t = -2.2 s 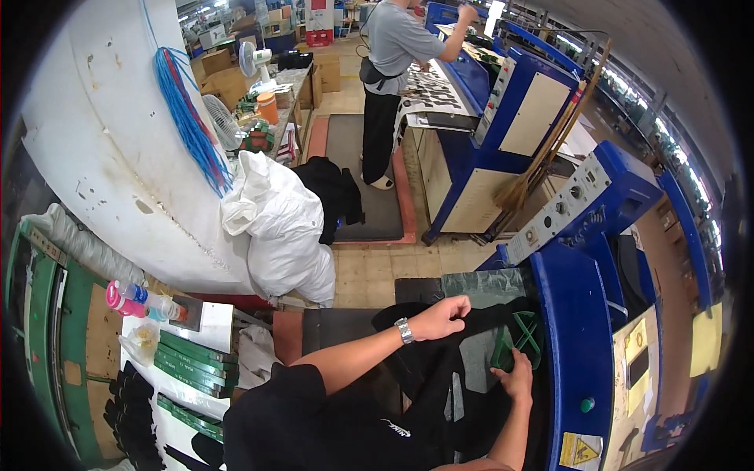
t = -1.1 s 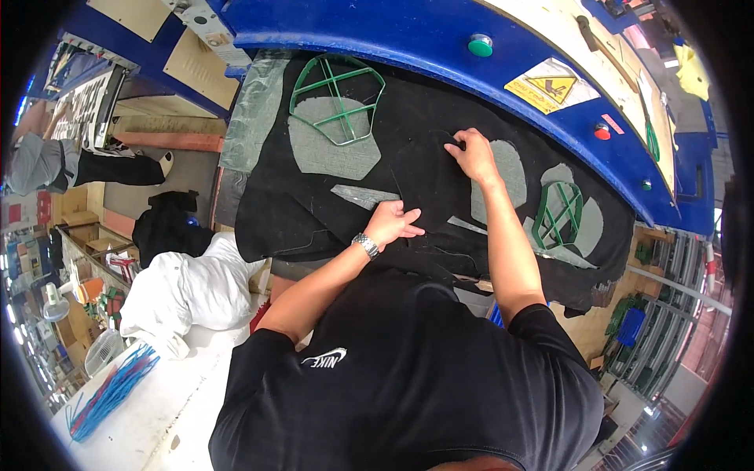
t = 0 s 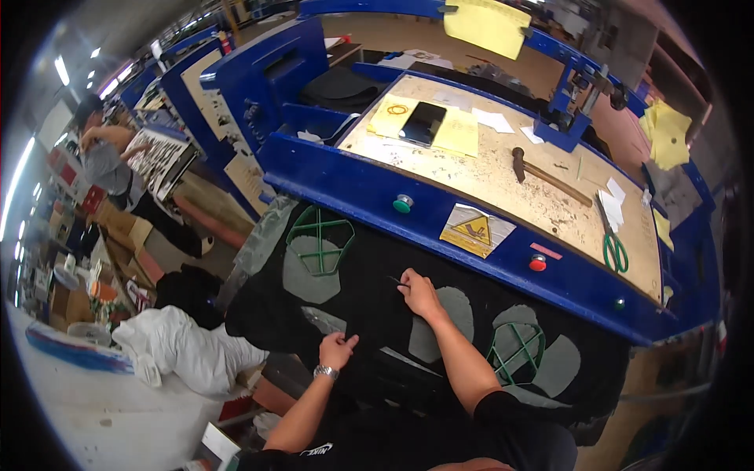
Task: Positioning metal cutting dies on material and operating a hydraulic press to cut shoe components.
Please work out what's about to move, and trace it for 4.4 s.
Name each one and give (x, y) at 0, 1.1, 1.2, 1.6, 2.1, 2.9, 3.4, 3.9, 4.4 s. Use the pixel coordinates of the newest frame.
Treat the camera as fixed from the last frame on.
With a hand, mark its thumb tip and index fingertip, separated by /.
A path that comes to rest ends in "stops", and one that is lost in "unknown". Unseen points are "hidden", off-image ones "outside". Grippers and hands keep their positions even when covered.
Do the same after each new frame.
rounded black cut fabric piece: (377, 312) outside outside outside outside outside outside stops
left hand: (356, 337)/(346, 342) outside outside outside outside outside outside outside outside
right hand: (401, 287)/(405, 280) outside outside outside outside outside outside (346, 431)/(338, 421) (494, 388)/(507, 371)

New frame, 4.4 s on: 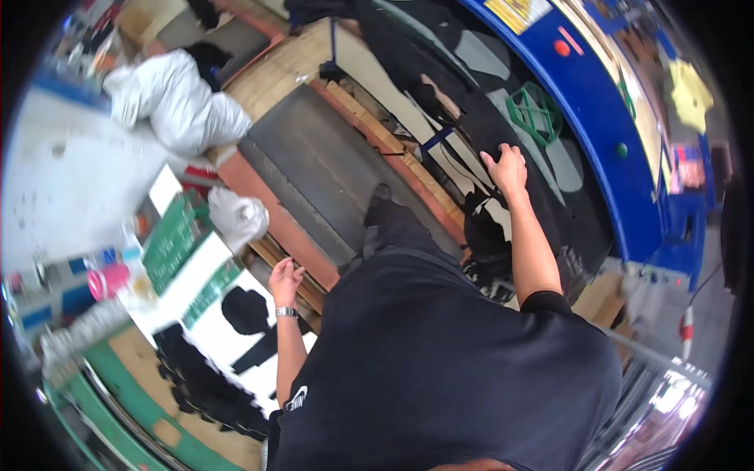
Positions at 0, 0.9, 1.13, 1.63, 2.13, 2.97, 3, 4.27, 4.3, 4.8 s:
rounded green cutting die: (534, 113) (534, 113) (534, 113) (536, 122) (648, 111) hidden hidden hidden hidden hidden
large black fabric sheet with cutouts: (495, 118) (495, 118) (495, 118) (495, 118) (495, 118) (495, 118) (495, 118) (493, 151) (492, 152) (457, 116)
left hand: (289, 262)/(290, 259) (389, 18)/(389, 7) (367, 8)/outside (359, 9)/outside outside (646, 99)/(652, 89) (646, 100)/(655, 92) (457, 36)/(458, 32) (439, 35)/(439, 30) (340, 47)/(338, 38)
right hand: (484, 152)/(500, 144) (469, 180)/(488, 176) (500, 132)/(522, 124) (515, 133)/(533, 131) (644, 133)/(651, 110) (596, 223)/(602, 219) (590, 235)/(596, 231) (547, 253)/(555, 269) (545, 252)/(555, 269) (540, 273)/(557, 275)

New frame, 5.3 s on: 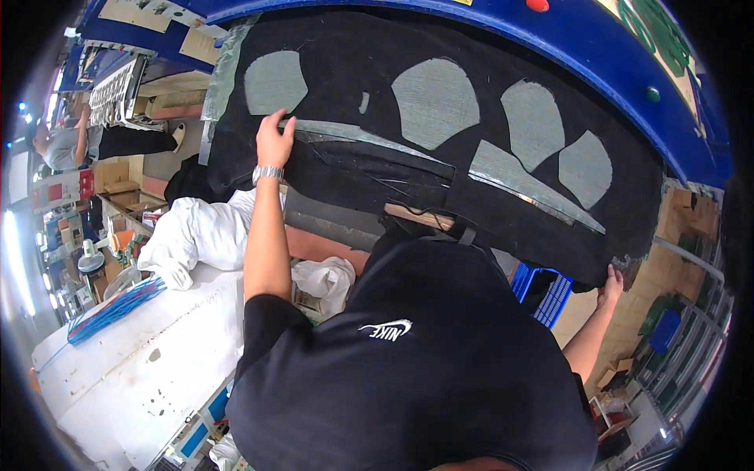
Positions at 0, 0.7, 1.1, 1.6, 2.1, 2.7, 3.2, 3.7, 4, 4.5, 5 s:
large black fabric sheet with cutouts: (454, 153) (459, 144) (464, 153) (459, 142) (453, 144) (462, 147) (469, 146) (443, 127) (441, 142) stops
long green cutting die: hidden hidden hidden hidden hidden hidden hidden hidden hidden (336, 375) (353, 356)
long green cutting die: hidden hidden hidden hidden hidden hidden hidden hidden hidden (330, 373) (347, 352)
left hand: (295, 118)/(286, 108) (296, 117)/(285, 121) (283, 148)/(272, 155) (276, 186)/(267, 192) (281, 193)/(273, 189) (302, 197)/(285, 183) (380, 197)/(380, 186) (382, 201)/(382, 191) (360, 226)/(360, 218) (365, 349)/(365, 345) (347, 365)/(355, 360)
right hand: (611, 265)/(616, 269) (616, 264)/(609, 270) (608, 292)/(604, 299) (594, 318)/(588, 326) (587, 314)/(591, 317) (482, 261)/(494, 236) (490, 256)/(490, 249) (488, 266)/(492, 256) (453, 212)/(450, 202) (415, 227)/(409, 228) (425, 208)/(424, 204)

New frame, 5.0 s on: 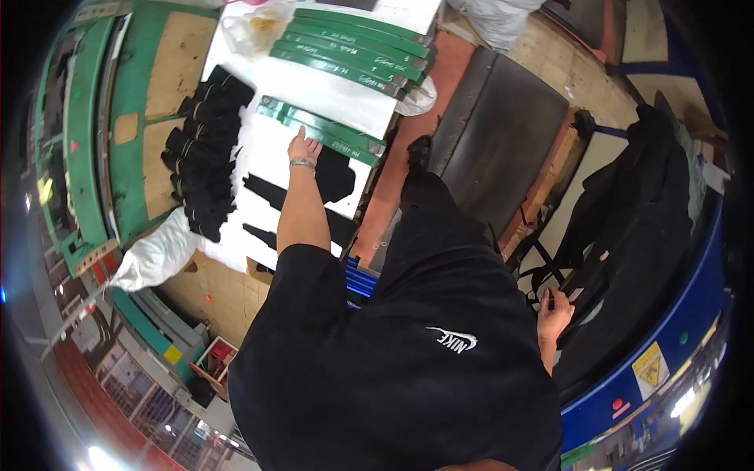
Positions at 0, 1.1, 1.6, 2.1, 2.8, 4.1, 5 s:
long green cutting die: (320, 134) (413, 114) (619, 286) (603, 337) (612, 332) (591, 297) (595, 298)
long green cutting die: (325, 125) (401, 132) (615, 295) (591, 301) (599, 283) (577, 281) (582, 281)
left hand: (302, 125)/(305, 129) (380, 90)/(389, 86) (602, 291)/(605, 280) (595, 283)/(591, 280) (589, 282)/(570, 286) (581, 257)/(566, 259) (619, 263)/(624, 275)
right hand: (548, 292)/(551, 292) (566, 262)/(571, 256) (574, 321)/(574, 320) (569, 353)/(569, 358) (582, 346)/(584, 351) (567, 324)/(571, 329) (577, 341)/(577, 343)

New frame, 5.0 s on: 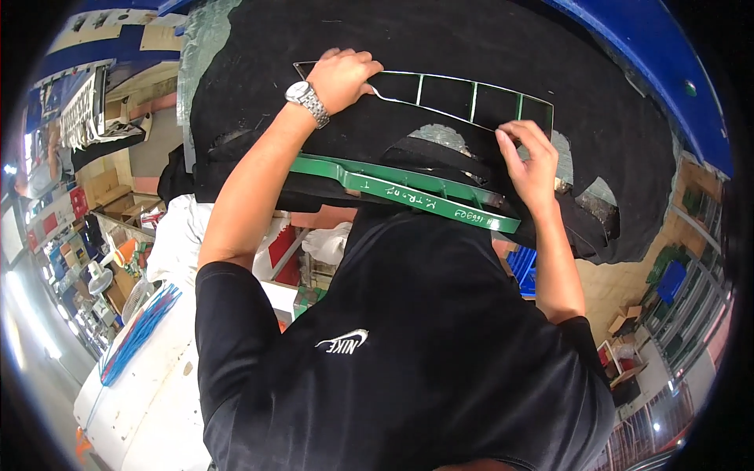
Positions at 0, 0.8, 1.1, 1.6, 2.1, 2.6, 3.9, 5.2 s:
large black fabric sheet with cutouts: (442, 124) (442, 124) (442, 124) (442, 124) (442, 124) (442, 124) (446, 94) (420, 110)
long green cutting die: (436, 94) (502, 79) (570, 44) (383, 101) (398, 104) (408, 108) (413, 102) (413, 102)
left hand: (367, 91)/(378, 65) (369, 89)/(386, 74) (242, 90)/(244, 79) (284, 121)/(284, 109) (297, 123)/(289, 113) (292, 127)/(286, 118) (241, 56)/(224, 52) outside
right hand: (497, 136)/(501, 130) (575, 98)/(563, 79) (569, 50)/outside (406, 121)/(374, 76) (502, 135)/(515, 96) (526, 135)/(537, 117) (573, 54)/(585, 47) (576, 15)/(586, 10)

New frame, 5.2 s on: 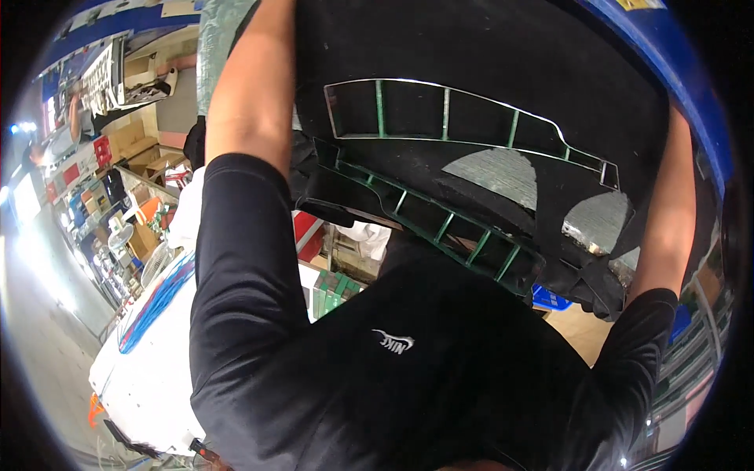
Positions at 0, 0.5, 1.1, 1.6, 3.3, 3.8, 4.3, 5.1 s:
large black fabric sheet with cutouts: (471, 130) (518, 150) stops
long green cutting die: (471, 118) (471, 118) (477, 98) (479, 117) stops
long green cutting die: (426, 218) (426, 218) (426, 218) (426, 218) (556, 321) (543, 263) (534, 85) (499, 50)
left hand: outside (313, 70)/(301, 39) (311, 111)/(335, 84) (380, 200)/(391, 167) (466, 300)/(492, 255) (476, 286)/(486, 264) (367, 32)/(360, 11) (361, 52)/(355, 33)
right hand: (656, 51)/(667, 50) (630, 146)/(642, 132) (605, 164)/(620, 157) (626, 206)/(631, 200) (574, 286)/(637, 335) (604, 261)/(618, 298) (621, 156)/(642, 103) (597, 123)/(609, 70)

